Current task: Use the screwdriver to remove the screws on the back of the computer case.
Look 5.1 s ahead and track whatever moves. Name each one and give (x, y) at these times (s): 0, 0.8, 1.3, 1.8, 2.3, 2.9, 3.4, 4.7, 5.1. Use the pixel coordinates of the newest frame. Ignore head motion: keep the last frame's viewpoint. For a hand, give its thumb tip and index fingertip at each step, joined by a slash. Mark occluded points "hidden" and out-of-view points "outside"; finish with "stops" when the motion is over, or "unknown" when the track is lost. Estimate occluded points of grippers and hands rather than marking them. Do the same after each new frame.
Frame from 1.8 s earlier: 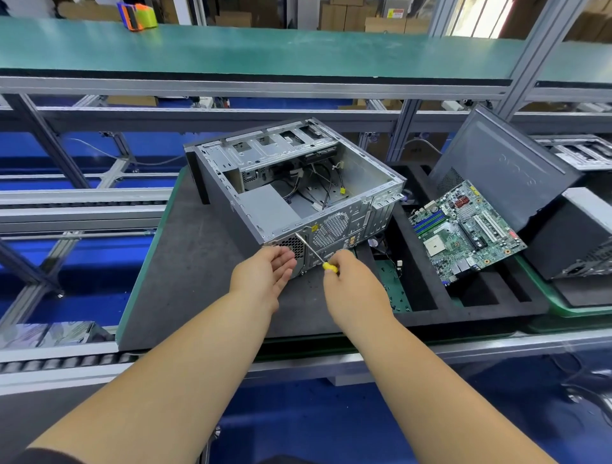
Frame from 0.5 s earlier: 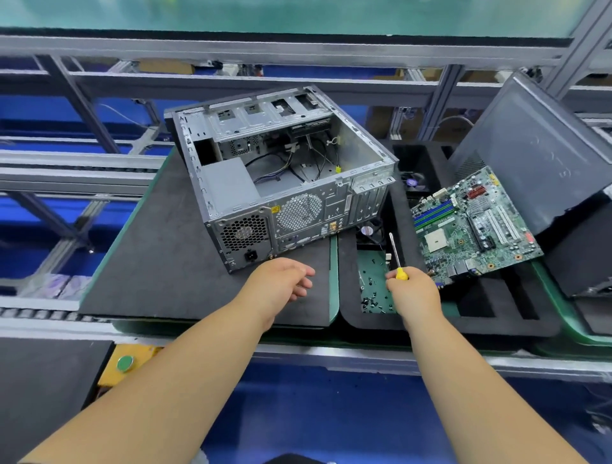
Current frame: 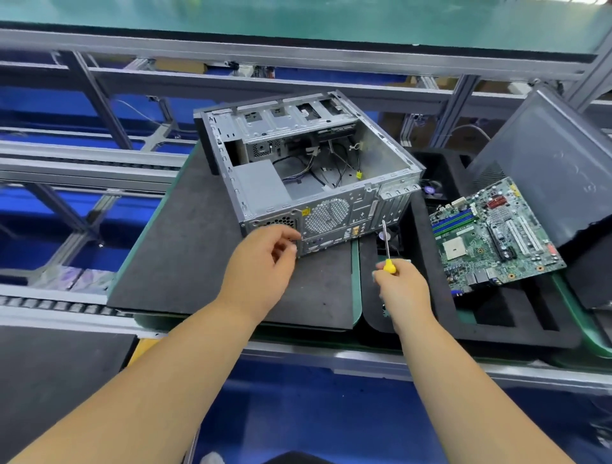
yellow and black screwdriver: (389, 265) (301, 218) (305, 254) (312, 282) (303, 342) (283, 368) (281, 372) (272, 370) (274, 376)
open grey computer case: (308, 172) (306, 176) (314, 197) (307, 217) (301, 219) stops
left hand: (292, 248)/(302, 236) (239, 242)/(249, 202) (233, 280)/(247, 236) (229, 310)/(245, 268) (222, 336)/(227, 322) (262, 337)/(266, 337) stops
right hand: (377, 275)/(375, 268) (293, 223)/(297, 202) (299, 259)/(299, 235) (303, 286)/(303, 253) (299, 349)/(306, 345) (279, 373)/(285, 368) (276, 377)/(282, 375) (269, 367)/(269, 378) (279, 368)/(258, 389)

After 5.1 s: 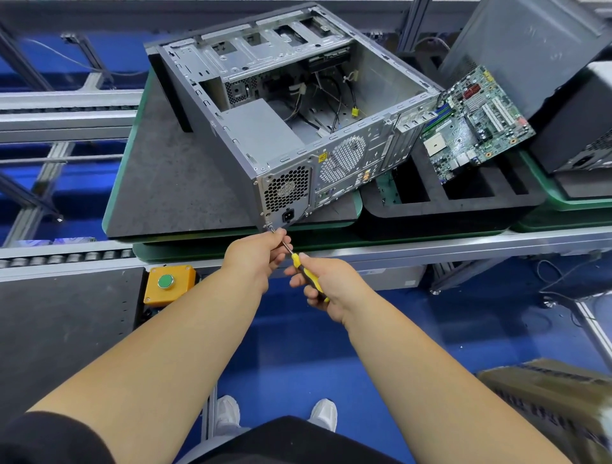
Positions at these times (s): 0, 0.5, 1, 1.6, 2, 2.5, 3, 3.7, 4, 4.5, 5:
left hand: (281, 232)/(284, 234) (291, 228)/(295, 240) (285, 231)/(295, 240) (287, 232)/(293, 243) (287, 233)/(287, 244) (279, 237)/(290, 239) (286, 235)/(288, 242) (279, 238)/(292, 239) (290, 233)/(290, 242) (283, 233)/(288, 240) (275, 225)/(281, 228)
right hand: (300, 254)/(286, 274) (295, 261)/(304, 262) (296, 254)/(283, 275) (294, 257)/(304, 267) (295, 254)/(283, 277) (292, 257)/(300, 272) (284, 259)/(296, 273) (292, 257)/(303, 273) (292, 262)/(307, 257) (300, 256)/(281, 276) (298, 253)/(299, 272)

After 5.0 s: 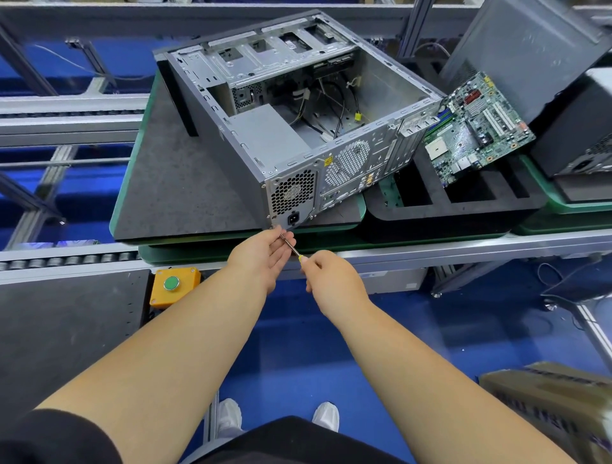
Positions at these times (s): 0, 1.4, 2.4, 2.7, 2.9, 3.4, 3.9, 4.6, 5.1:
left hand: (281, 228)/(286, 231) (286, 232)/(289, 237) (287, 234)/(288, 238) (294, 235)/(293, 244) (290, 233)/(288, 240) (260, 241)/(287, 236) (276, 243)/(287, 232) (276, 240)/(286, 233) (278, 235)/(286, 233)
right hand: (303, 255)/(305, 274) (301, 258)/(305, 267) (306, 258)/(294, 275) (301, 261)/(313, 264) (299, 262)/(312, 261) (295, 260)/(294, 269) (298, 256)/(301, 272) (293, 262)/(303, 259) (300, 256)/(300, 268)

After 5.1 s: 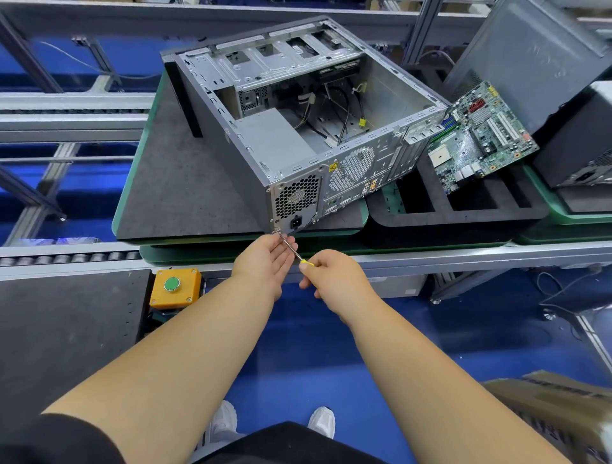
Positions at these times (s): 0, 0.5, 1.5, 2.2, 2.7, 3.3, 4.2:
yellow and black screwdriver: (304, 262) (305, 266) (397, 234) (456, 187) (444, 193) (363, 237) (340, 255)
left hand: (280, 238)/(289, 236) (282, 235)/(288, 236) (366, 231)/(369, 236) (386, 204)/(393, 206) (367, 211)/(379, 211) (313, 237)/(325, 235) (317, 232)/(319, 231)
right hand: (302, 261)/(301, 272) (296, 270)/(310, 262) (371, 234)/(367, 230) (436, 184)/(436, 189) (428, 197)/(425, 192) (361, 247)/(357, 239) (341, 264)/(333, 257)

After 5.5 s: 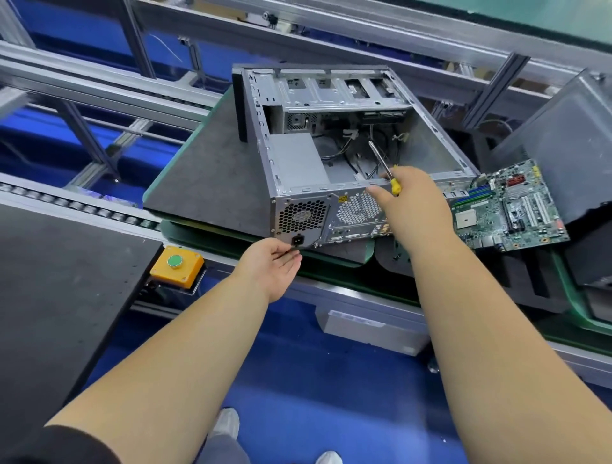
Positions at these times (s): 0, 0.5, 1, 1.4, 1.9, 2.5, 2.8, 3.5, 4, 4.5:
yellow and black screwdriver: (394, 184) (381, 217) (319, 293) (316, 292) (316, 291) (318, 290) (314, 293) stops
left hand: (290, 250)/(296, 249) (276, 266)/(279, 255) (301, 259)/(315, 261) (304, 265)/(314, 257) (306, 264)/(314, 260) (314, 264)/(316, 269) (312, 262)/(316, 269) (304, 264)/(316, 264) (317, 267)/(315, 274) (309, 267)/(317, 269)
right hand: (370, 183)/(385, 181) (369, 217)/(380, 197) (313, 295)/(314, 296) (311, 291)/(307, 293) (311, 286)/(305, 289) (315, 293)/(319, 294) (314, 278)/(300, 295) (302, 289)/(310, 295) (312, 278)/(302, 296) (304, 287)/(309, 296)

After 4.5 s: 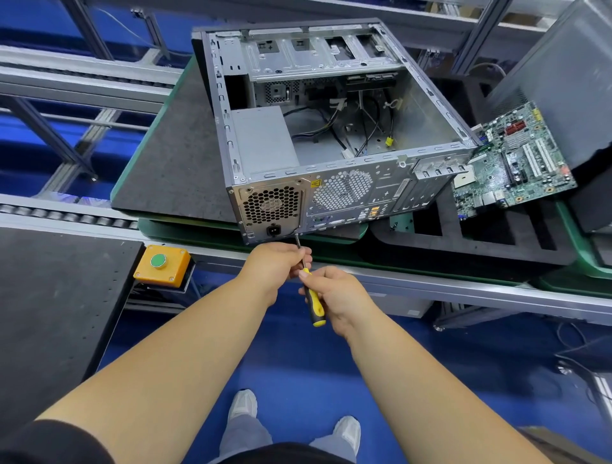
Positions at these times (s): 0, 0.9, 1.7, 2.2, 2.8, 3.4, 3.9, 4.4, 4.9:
left hand: (301, 251)/(309, 252) (301, 246)/(308, 250) (305, 241)/(304, 239) (304, 239)/(303, 238) (293, 246)/(304, 240) (303, 241)/(307, 236) stops
right hand: (297, 273)/(304, 281) (316, 272)/(298, 283) (308, 272)/(317, 282) (318, 272)/(297, 280) (305, 272)/(308, 281) (304, 266)/(299, 284) (310, 276)/(298, 283) (302, 274)/(311, 283) (306, 269)/(288, 287)

